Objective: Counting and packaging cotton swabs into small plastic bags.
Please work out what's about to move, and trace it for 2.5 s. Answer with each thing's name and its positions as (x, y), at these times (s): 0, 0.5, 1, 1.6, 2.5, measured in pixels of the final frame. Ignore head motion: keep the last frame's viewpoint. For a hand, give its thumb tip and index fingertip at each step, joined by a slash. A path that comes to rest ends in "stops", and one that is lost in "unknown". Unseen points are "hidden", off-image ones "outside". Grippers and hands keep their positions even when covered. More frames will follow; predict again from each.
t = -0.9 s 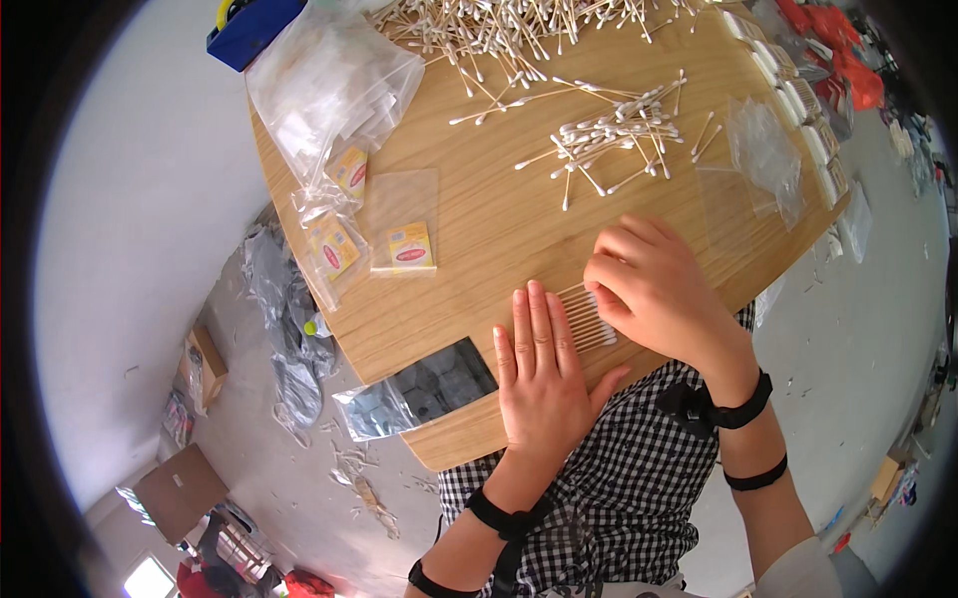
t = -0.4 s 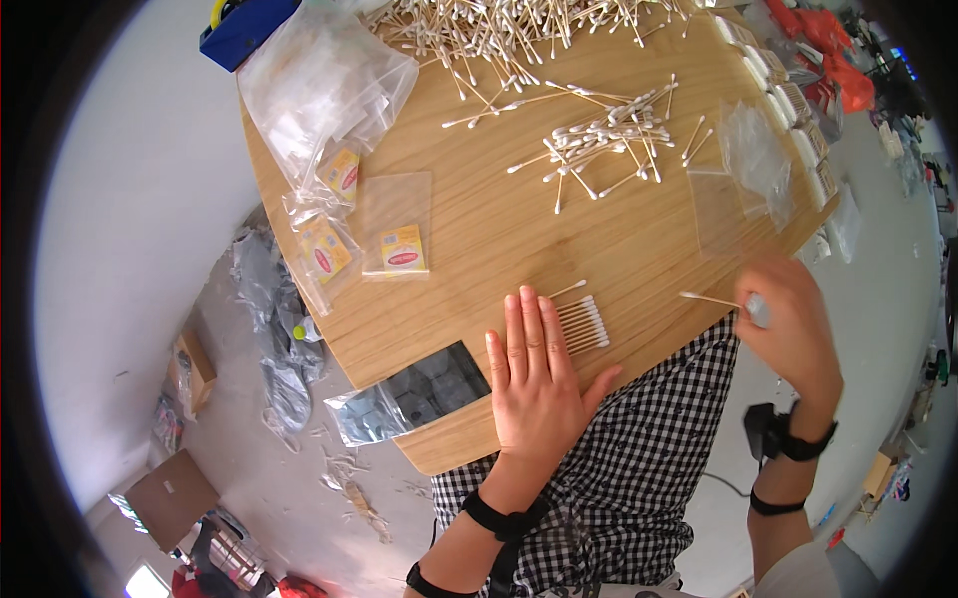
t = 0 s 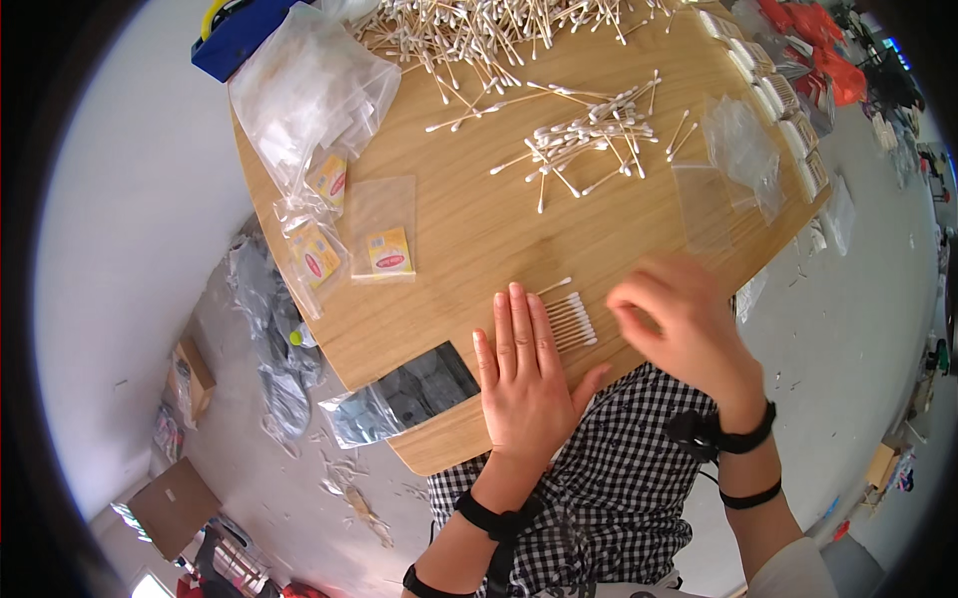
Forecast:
wooden cotton swab: hidden (557, 302) (708, 314) hidden hidden
left hand: (606, 365)/(528, 297) (607, 366)/(530, 298) (597, 366)/(523, 301) (546, 211)/(512, 195) (500, 286)/(505, 278)
right hand: (629, 299)/(638, 300) (587, 293)/(596, 290) (737, 327)/(747, 317) (637, 241)/(636, 232) (591, 241)/(585, 218)

